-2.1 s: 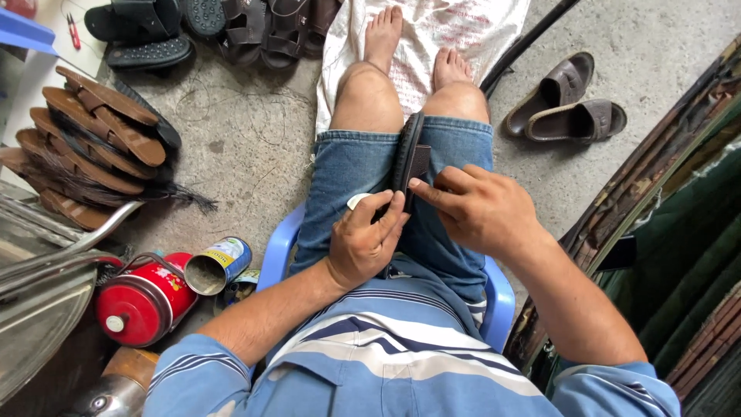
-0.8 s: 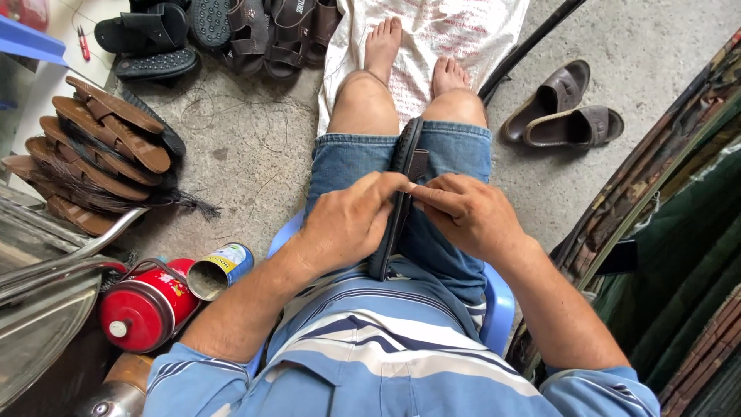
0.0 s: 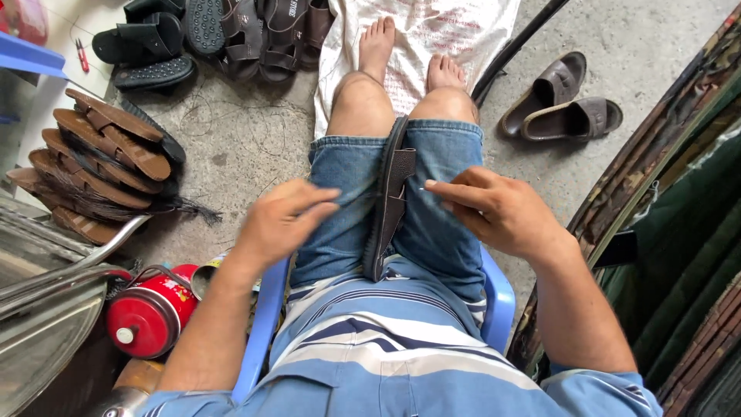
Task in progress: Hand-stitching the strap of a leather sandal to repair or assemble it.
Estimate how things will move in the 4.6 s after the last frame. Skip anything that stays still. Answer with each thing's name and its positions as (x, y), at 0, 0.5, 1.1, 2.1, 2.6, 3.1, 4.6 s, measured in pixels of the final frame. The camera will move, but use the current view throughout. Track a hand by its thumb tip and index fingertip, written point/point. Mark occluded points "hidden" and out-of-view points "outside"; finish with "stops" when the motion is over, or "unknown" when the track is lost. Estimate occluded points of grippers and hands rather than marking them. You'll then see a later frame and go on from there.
small metal stitching awl: hidden (399, 196) hidden hidden hidden (437, 206) (420, 188)
left hand: (332, 207)/(337, 190) (380, 218)/(378, 188) (385, 219)/(386, 199) (384, 204)/(387, 193) (377, 207)/(407, 180) (411, 204)/(415, 194) (348, 259)/(362, 240)
right hand: (448, 200)/(429, 187) (422, 202)/(397, 190) (430, 205)/(394, 188) (418, 203)/(402, 193) (445, 215)/(418, 191) (456, 219)/(438, 179) (410, 187)/(408, 184)

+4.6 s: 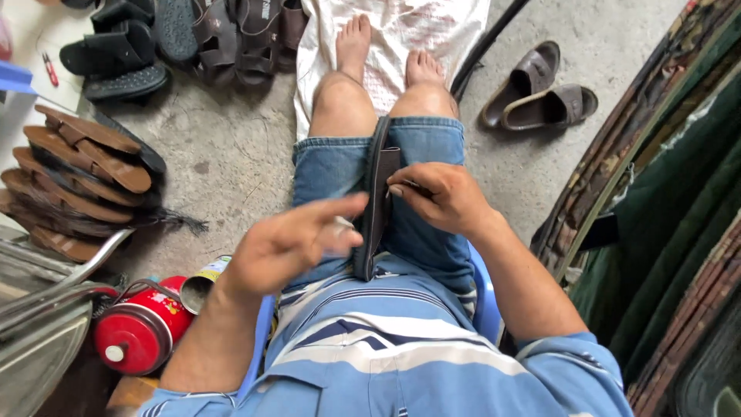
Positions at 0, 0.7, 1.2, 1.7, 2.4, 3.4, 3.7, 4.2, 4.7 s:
small metal stitching awl: (403, 188) (394, 178) hidden hidden (379, 189) (408, 188) (418, 187) (422, 196) (411, 183)
left hand: (334, 263)/(347, 244) (265, 150)/(273, 150) (377, 216)/(368, 191) (381, 216)/(381, 194) (358, 207)/(365, 205) (397, 205)/(401, 181) (386, 191)/(389, 183) (375, 212)/(379, 208) (345, 207)/(355, 194)
right hand: (393, 188)/(391, 185) (416, 191)/(397, 175) (416, 193)/(384, 181) (412, 193)/(387, 183) (406, 197)/(390, 189) (451, 201)/(417, 178) (404, 199)/(395, 175) (404, 203)/(404, 199) (428, 190)/(421, 169)

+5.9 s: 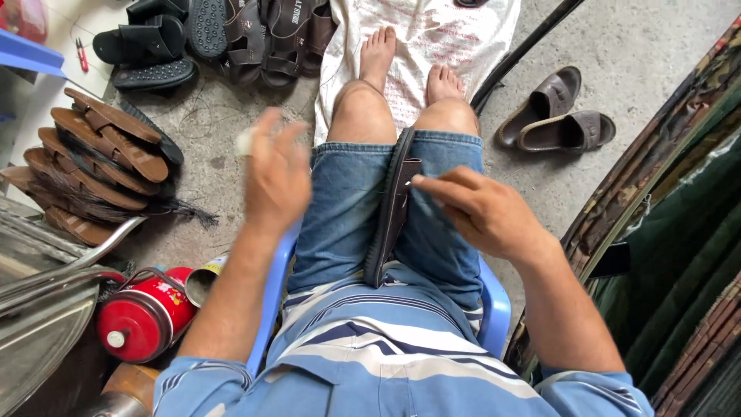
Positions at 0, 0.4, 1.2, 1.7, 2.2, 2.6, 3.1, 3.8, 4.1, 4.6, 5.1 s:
small metal stitching awl: hidden hidden hidden (392, 190) (407, 192) (419, 193) (434, 195) (430, 190) (428, 188) hidden hidden
left hand: (305, 152)/(307, 135) (387, 211)/(386, 189) (397, 213)/(399, 194) (342, 209)/(349, 206) (387, 206)/(398, 184) (408, 207)/(418, 178) (411, 199)/(415, 190) (372, 206)/(378, 177) (370, 209)/(376, 210) (388, 214)/(390, 176) (295, 134)/(286, 126)
right hand: (439, 199)/(417, 179) (433, 199)/(402, 184) (422, 189)/(404, 182) (421, 204)/(403, 194) (426, 201)/(407, 187) (497, 202)/(459, 176) (428, 199)/(421, 192) (554, 146)/(550, 133) (428, 184)/(422, 179) (420, 183)/(414, 179) (454, 191)/(434, 174)

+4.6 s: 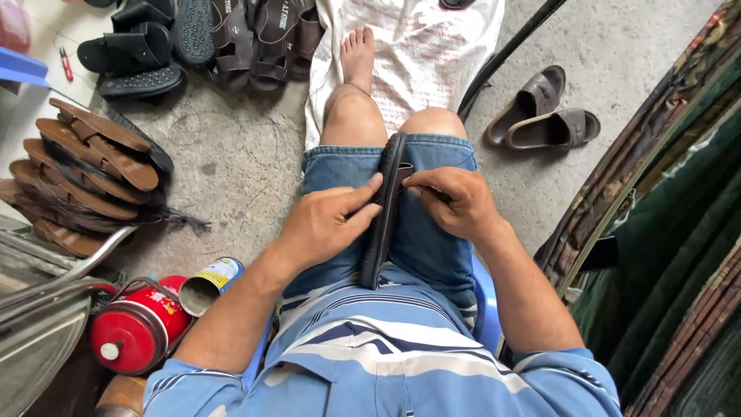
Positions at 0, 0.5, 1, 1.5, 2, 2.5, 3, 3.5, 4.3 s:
dark brown leather sandal with black sole: (386, 208) (387, 207) (385, 203) (387, 193) (385, 197) (382, 200) (379, 198) (381, 204) (378, 208)
left hand: (379, 216)/(380, 178) (284, 139)/(275, 132) (391, 209)/(385, 187) (393, 210)/(393, 189) (392, 217)/(392, 192) (386, 218)/(385, 194) (381, 217)/(380, 192) (331, 213)/(338, 208) (373, 199)/(396, 173)
right hand: (410, 184)/(404, 181) (443, 191)/(422, 175) (430, 192)/(401, 181) (427, 195)/(400, 181) (417, 193)/(403, 186) (423, 195)/(396, 183) (403, 190)/(387, 182) (412, 194)/(392, 185) (469, 199)/(432, 175)

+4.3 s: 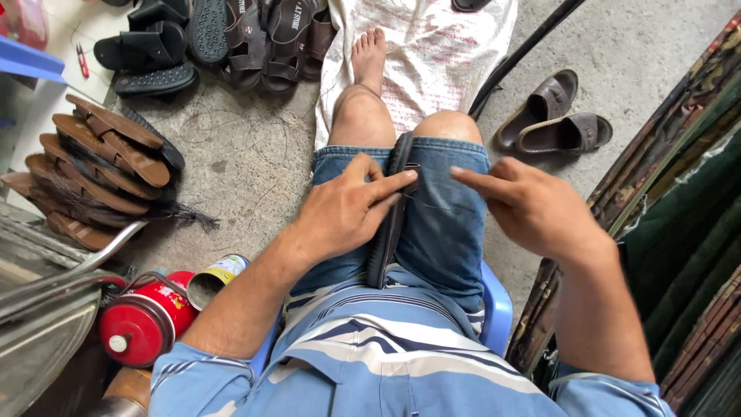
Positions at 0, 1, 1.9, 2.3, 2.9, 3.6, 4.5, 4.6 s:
small metal stitching awl: hidden (420, 200) hidden hidden hidden hidden (403, 181) (401, 180)
left hand: (387, 200)/(411, 176) (400, 212)/(403, 208) (341, 224)/(356, 230) (379, 201)/(393, 177) (399, 212)/(393, 176) (401, 209)/(403, 185) (384, 191)/(385, 176) (382, 187)/(379, 163)
right hand: (483, 204)/(447, 179) (413, 208)/(417, 203) (428, 177)/(420, 172) (421, 181)/(418, 173) (440, 193)/(414, 181) (436, 194)/(410, 179) (420, 193)/(412, 184) (420, 195)/(411, 184)

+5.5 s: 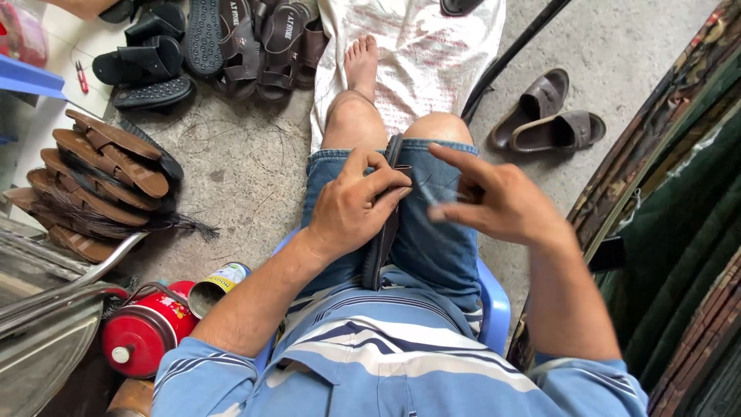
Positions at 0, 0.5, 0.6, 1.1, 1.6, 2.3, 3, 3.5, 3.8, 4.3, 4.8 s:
dark brown leather sandal with black sole: (384, 212) (385, 210) (385, 210) (386, 211) (385, 208) (384, 209) (381, 206) (380, 199) (377, 193) (379, 203) (377, 206)
small metal stitching awl: (430, 198) (413, 201) (429, 195) (413, 185) (413, 181) (413, 167) hidden hidden hidden (383, 173) (380, 172)
left hand: (403, 188)/(407, 180) (386, 206)/(388, 200) (386, 207)/(388, 201) (360, 199)/(367, 188) (379, 207)/(373, 161) (281, 139)/(288, 139) (389, 207)/(383, 179) (385, 206)/(385, 183) (385, 206)/(383, 182) (337, 204)/(342, 197) (364, 181)/(359, 156)
right hand: (438, 212)/(429, 159) (405, 204)/(405, 194) (439, 180)/(439, 179) (419, 180)/(412, 176) (419, 178)/(409, 173) (432, 189)/(420, 166) (428, 186)/(400, 172) (427, 191)/(395, 173) (411, 182)/(389, 172) (409, 183)/(396, 174) (406, 189)/(388, 174)

